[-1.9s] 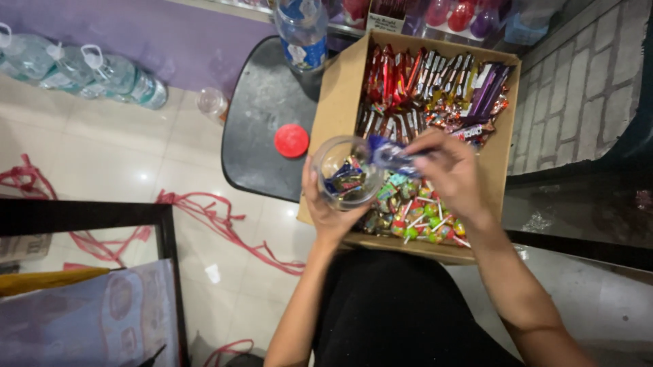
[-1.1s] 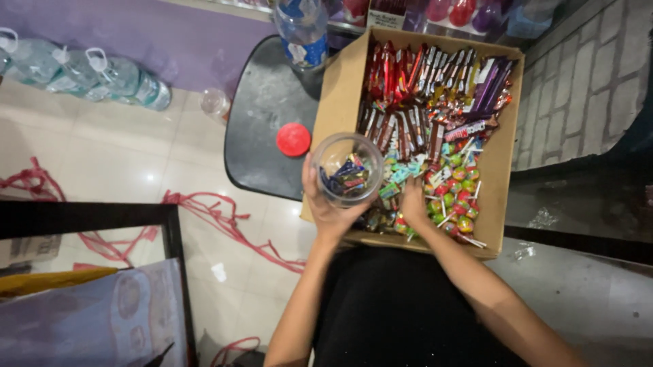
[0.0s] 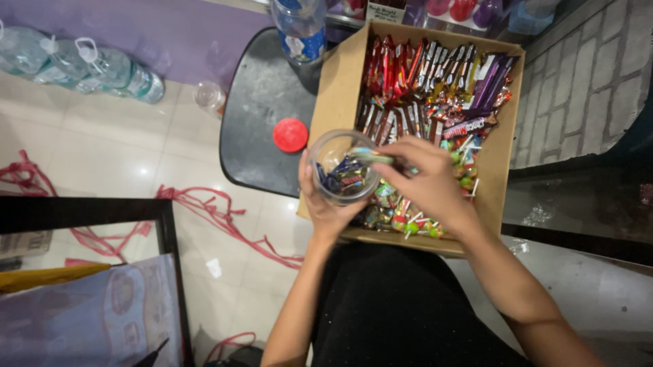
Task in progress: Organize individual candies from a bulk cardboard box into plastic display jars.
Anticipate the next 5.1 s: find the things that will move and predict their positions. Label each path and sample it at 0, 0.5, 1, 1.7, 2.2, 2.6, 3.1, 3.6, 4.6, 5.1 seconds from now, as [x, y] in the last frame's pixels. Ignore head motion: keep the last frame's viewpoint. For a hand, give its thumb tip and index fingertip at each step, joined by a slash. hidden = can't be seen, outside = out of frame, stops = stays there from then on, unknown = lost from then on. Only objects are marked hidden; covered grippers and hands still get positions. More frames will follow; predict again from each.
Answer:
handful of green and gold candies: hidden hidden [384, 191] [409, 147] [388, 140] [410, 131] hidden hidden hidden hidden
handful of mixed wrapped candies: hidden hidden hidden hidden hidden hidden hidden hidden [389, 195] [381, 146]
right hand: [379, 164]/[381, 147] [386, 200]/[396, 193] [374, 199]/[387, 186] [406, 159]/[403, 139] [371, 155]/[364, 119] [384, 128]/[370, 115] [399, 163]/[401, 142] [364, 216]/[373, 188] [376, 203]/[379, 192] [362, 163]/[356, 133]

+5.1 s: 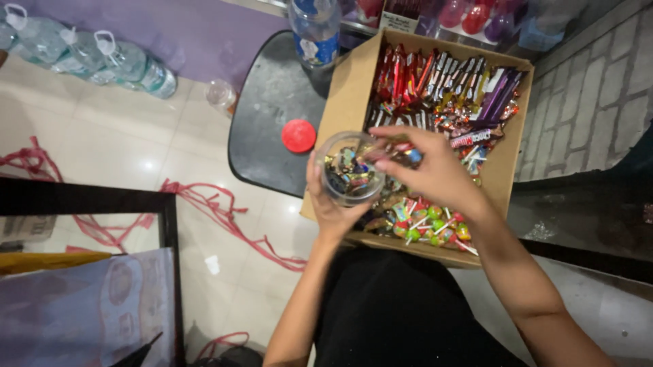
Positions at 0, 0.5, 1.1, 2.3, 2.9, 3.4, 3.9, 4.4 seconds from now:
handful of mixed wrapped candies: [398, 151] [399, 129] hidden hidden hidden hidden hidden hidden
handful of blue and red candies: hidden hidden hidden hidden [412, 151] [388, 143] [383, 134] hidden
right hand: [378, 166]/[374, 136] [369, 135]/[379, 116] [379, 142]/[381, 123] [377, 230]/[377, 212] [426, 156]/[423, 142] [383, 140]/[393, 133] [382, 140]/[378, 123] [409, 120]/[408, 118]

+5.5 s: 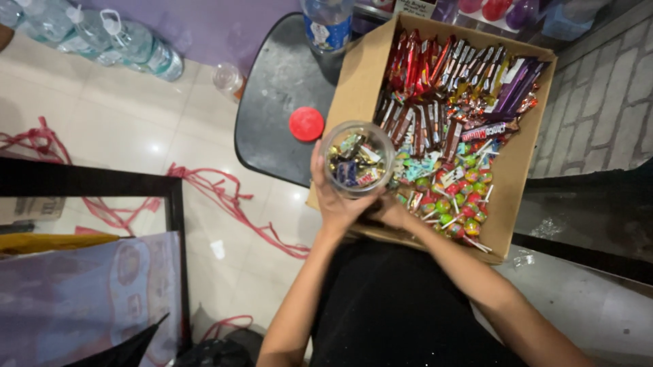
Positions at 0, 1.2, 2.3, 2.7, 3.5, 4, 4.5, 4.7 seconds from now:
handful of blue and gold candies: hidden [403, 119] [378, 134] hidden hidden hidden hidden hidden
right hand: [367, 214]/[362, 201] [398, 129]/[406, 99] [375, 142]/[374, 118] [382, 147]/[383, 131] [362, 194]/[352, 182] [380, 184]/[358, 174] [365, 210]/[355, 200] [374, 210]/[362, 193]

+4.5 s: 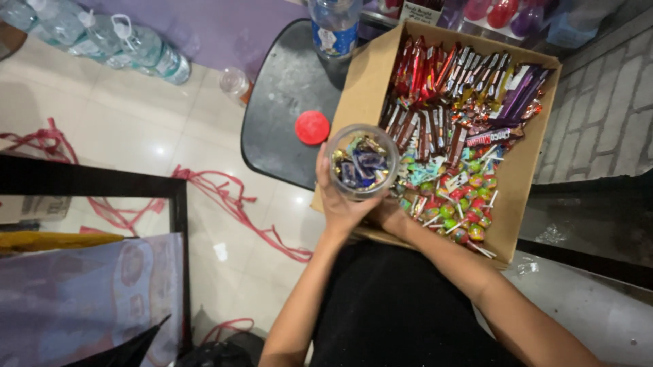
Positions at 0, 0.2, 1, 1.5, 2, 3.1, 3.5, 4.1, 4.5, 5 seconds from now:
handful of purple and gold candies: hidden hidden [416, 158] [405, 141] [404, 141] [392, 146] [392, 155] hidden hidden hidden
right hand: [368, 214]/[358, 204] [377, 214]/[366, 197] [425, 181]/[430, 163] [402, 163]/[408, 138] [394, 163]/[393, 142] [383, 157]/[373, 149] [382, 171]/[364, 146] [388, 156]/[391, 134] [399, 204]/[393, 188] [394, 210]/[384, 177]

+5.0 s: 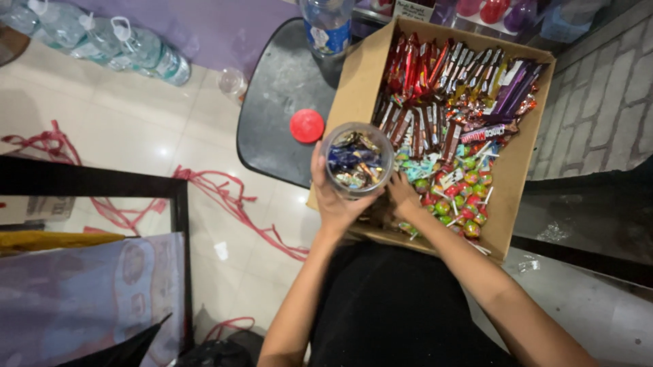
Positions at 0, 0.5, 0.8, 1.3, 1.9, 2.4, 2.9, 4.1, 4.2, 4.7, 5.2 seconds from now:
bunch of white wrapped candies: hidden hidden hidden hidden [406, 174] [424, 130] [411, 128] stops
dark blue wrapped candy: hidden hidden hidden hidden hidden hidden hidden hidden hidden [393, 181] [410, 177]
right hand: [392, 208]/[381, 175] [388, 199]/[379, 178] [381, 206]/[376, 185] [364, 187]/[357, 169] [395, 176]/[395, 163] [422, 149]/[430, 116] [421, 174]/[430, 161] [391, 210]/[387, 185] [392, 202]/[393, 181] [387, 184]/[387, 175] [401, 182]/[404, 181]

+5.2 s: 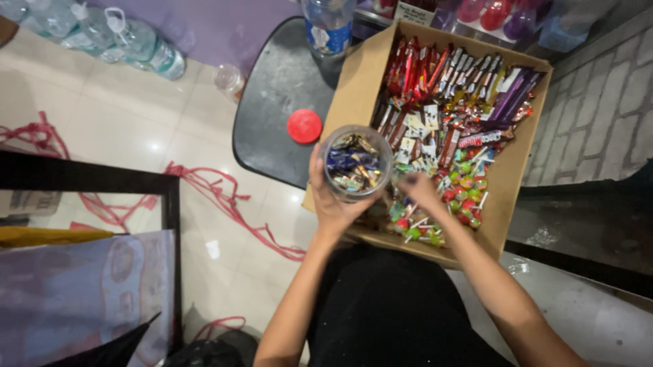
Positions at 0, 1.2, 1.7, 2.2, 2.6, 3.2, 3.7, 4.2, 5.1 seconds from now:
dark blue wrapped candy: [408, 179] [374, 161] [373, 159] [373, 158] [371, 158] hidden hidden hidden hidden
green and brown wrapped candies: hidden hidden hidden hidden hidden [375, 160] [371, 150] [353, 158] [350, 155]
right hand: [399, 184]/[402, 184] [410, 140]/[413, 140] [385, 218]/[379, 197] [372, 194]/[360, 180] [379, 188]/[376, 185] [385, 172]/[385, 167] [376, 160]/[373, 137] [393, 190]/[390, 175] [381, 192]/[388, 169]

